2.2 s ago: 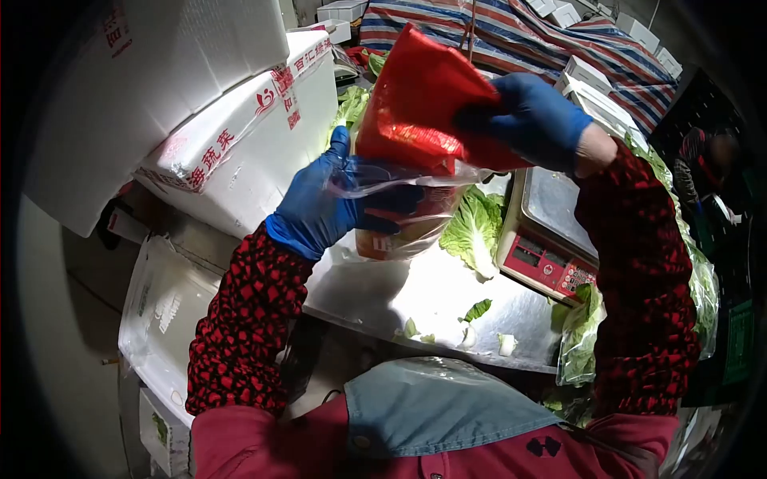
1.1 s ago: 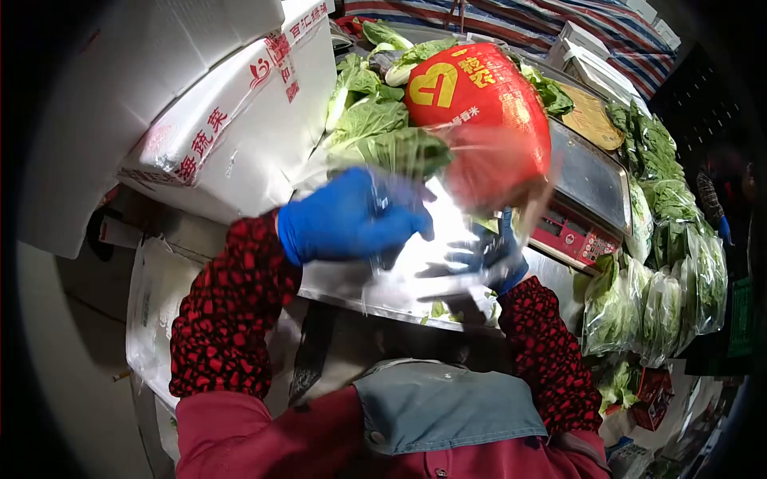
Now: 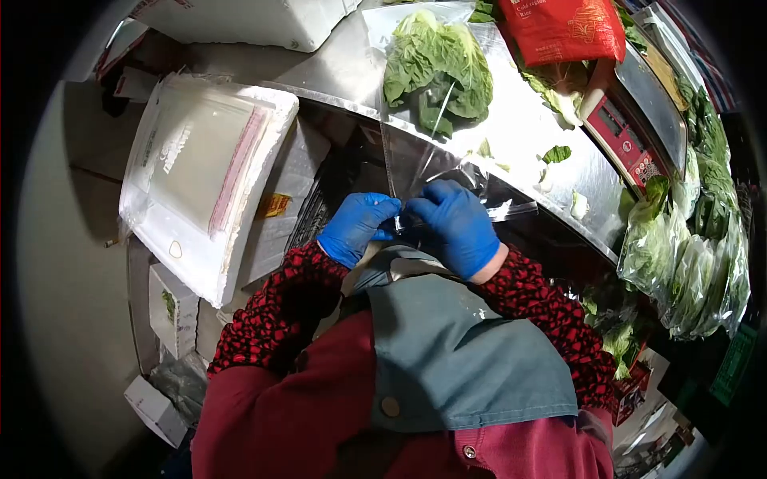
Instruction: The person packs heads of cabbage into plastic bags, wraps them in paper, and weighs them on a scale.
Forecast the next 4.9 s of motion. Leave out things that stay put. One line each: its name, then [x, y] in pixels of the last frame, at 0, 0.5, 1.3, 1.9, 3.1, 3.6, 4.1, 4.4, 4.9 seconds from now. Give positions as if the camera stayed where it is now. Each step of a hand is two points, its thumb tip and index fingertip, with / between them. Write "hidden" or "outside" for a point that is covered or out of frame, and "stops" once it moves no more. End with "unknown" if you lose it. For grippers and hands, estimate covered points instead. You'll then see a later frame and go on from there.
clear plastic bag of cabbage: [437, 90] [440, 85] [440, 57] outside [450, 117] [466, 81] [605, 133] [661, 191] [749, 223]
left hand: [396, 205]/[401, 214] [396, 206]/[401, 218] [430, 85]/[448, 62] unknown
right hand: [425, 224]/[418, 207] [483, 272]/[496, 269] [508, 128]/[499, 109] unknown

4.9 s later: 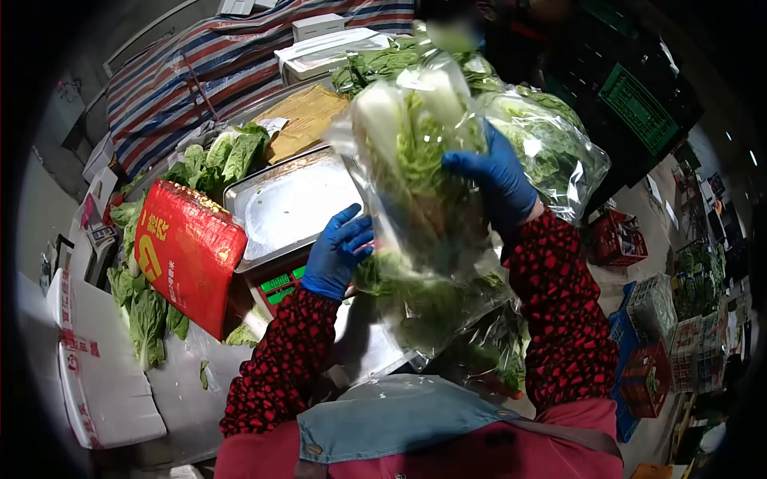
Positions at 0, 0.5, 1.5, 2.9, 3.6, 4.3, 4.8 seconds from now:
red woven rice sack: [187, 254] [187, 254] [185, 353] [181, 375] stops
clear plastic bag of cabbage: [419, 168] [401, 165] [407, 157] stops
pale green cabbage head: hidden hidden hidden [231, 168] [284, 189] [266, 195] [270, 195]
slender cabbage head: hidden hidden [166, 263] [166, 263] [143, 285] [232, 218] [233, 226]
loose cabbage leaves: [246, 332] [246, 332] [246, 332] [246, 332] [246, 332] [246, 332] [213, 298]
left hand: [351, 228]/[358, 210] [280, 261]/[282, 250] [177, 399]/[176, 388] [155, 303]/[146, 286] [142, 309]/[151, 298] [248, 239]/[244, 243] [162, 320]/[140, 306]
right hand: [440, 159]/[440, 107] [431, 160]/[413, 144] [203, 232]/[195, 224] [226, 238]/[234, 222] [307, 239]/[315, 192] [276, 239]/[294, 203] [232, 340]/[211, 301]

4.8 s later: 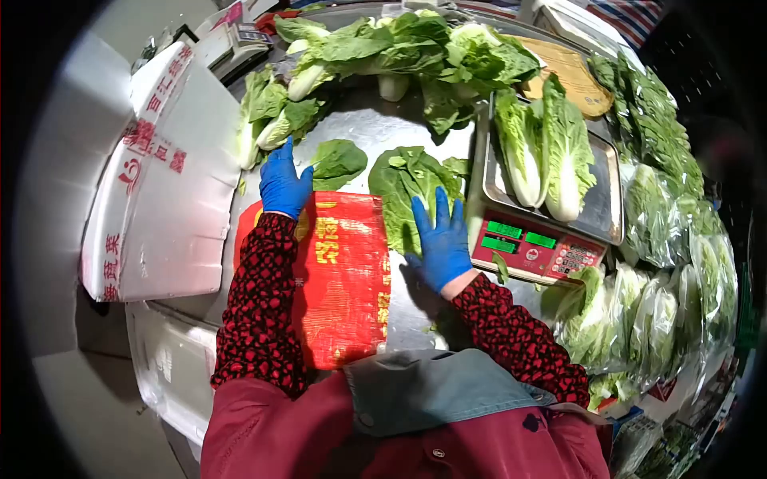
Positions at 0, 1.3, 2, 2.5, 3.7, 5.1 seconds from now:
broad leafy cabbage head: hidden hidden hidden hidden [471, 121] [564, 158]
loose cabbage leaves: [413, 192] [609, 234] hidden hidden hidden hidden
left hand: [311, 170]/[289, 138] [525, 247]/[543, 210] [569, 324]/[585, 318] [370, 138]/[368, 126] [435, 216]/[438, 179] [460, 82]/[485, 52]
right hand: [413, 255]/[423, 199] [578, 275]/[614, 252] [580, 332]/[620, 306] [671, 395]/[681, 393] [445, 238]/[483, 179] [635, 219]/[642, 201]

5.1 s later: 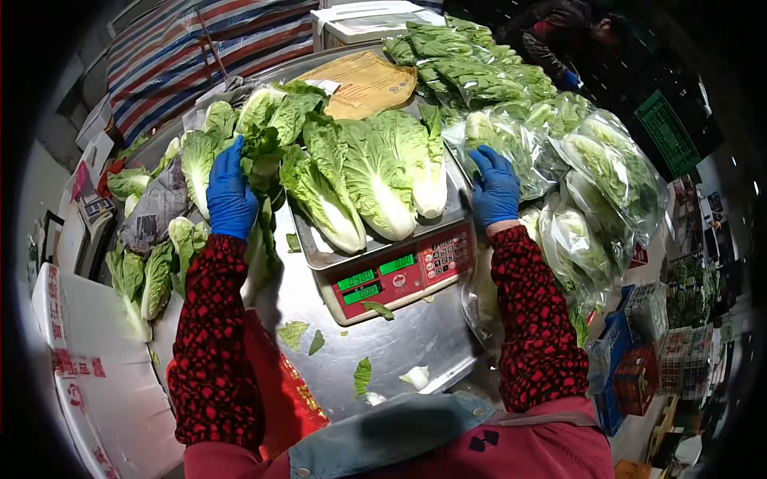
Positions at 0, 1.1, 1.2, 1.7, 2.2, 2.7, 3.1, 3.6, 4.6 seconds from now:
pale green cabbage head: [423, 165] [423, 165] [423, 165] [423, 165] [423, 165] [423, 165] [423, 165] [423, 165] [242, 392]
slender cabbage head: [324, 194] [303, 187] [277, 180] [216, 242] [226, 243] stops
broad leafy cabbage head: [378, 177] [378, 177] [378, 177] [378, 177] [378, 177] [361, 170] [353, 177] [370, 172] [235, 403]
large outer cabbage leaf: hidden hidden hidden hidden hidden hidden [500, 215] [647, 344] hidden
left hand: [239, 181]/[240, 140] [298, 232]/[292, 218] [286, 229]/[293, 224] [224, 256]/[196, 250] [303, 296]/[304, 276] [358, 225]/[358, 218] [369, 208]/[364, 202] [372, 197]/[344, 196] [248, 427]/[248, 399]
right hand: [477, 179]/[473, 158] [315, 248]/[319, 198] [295, 263]/[289, 215] [322, 425]/[299, 414] [360, 396]/[355, 380] [377, 224]/[402, 199] [395, 238]/[403, 217] [519, 205]/[516, 183] [283, 418]/[266, 377]

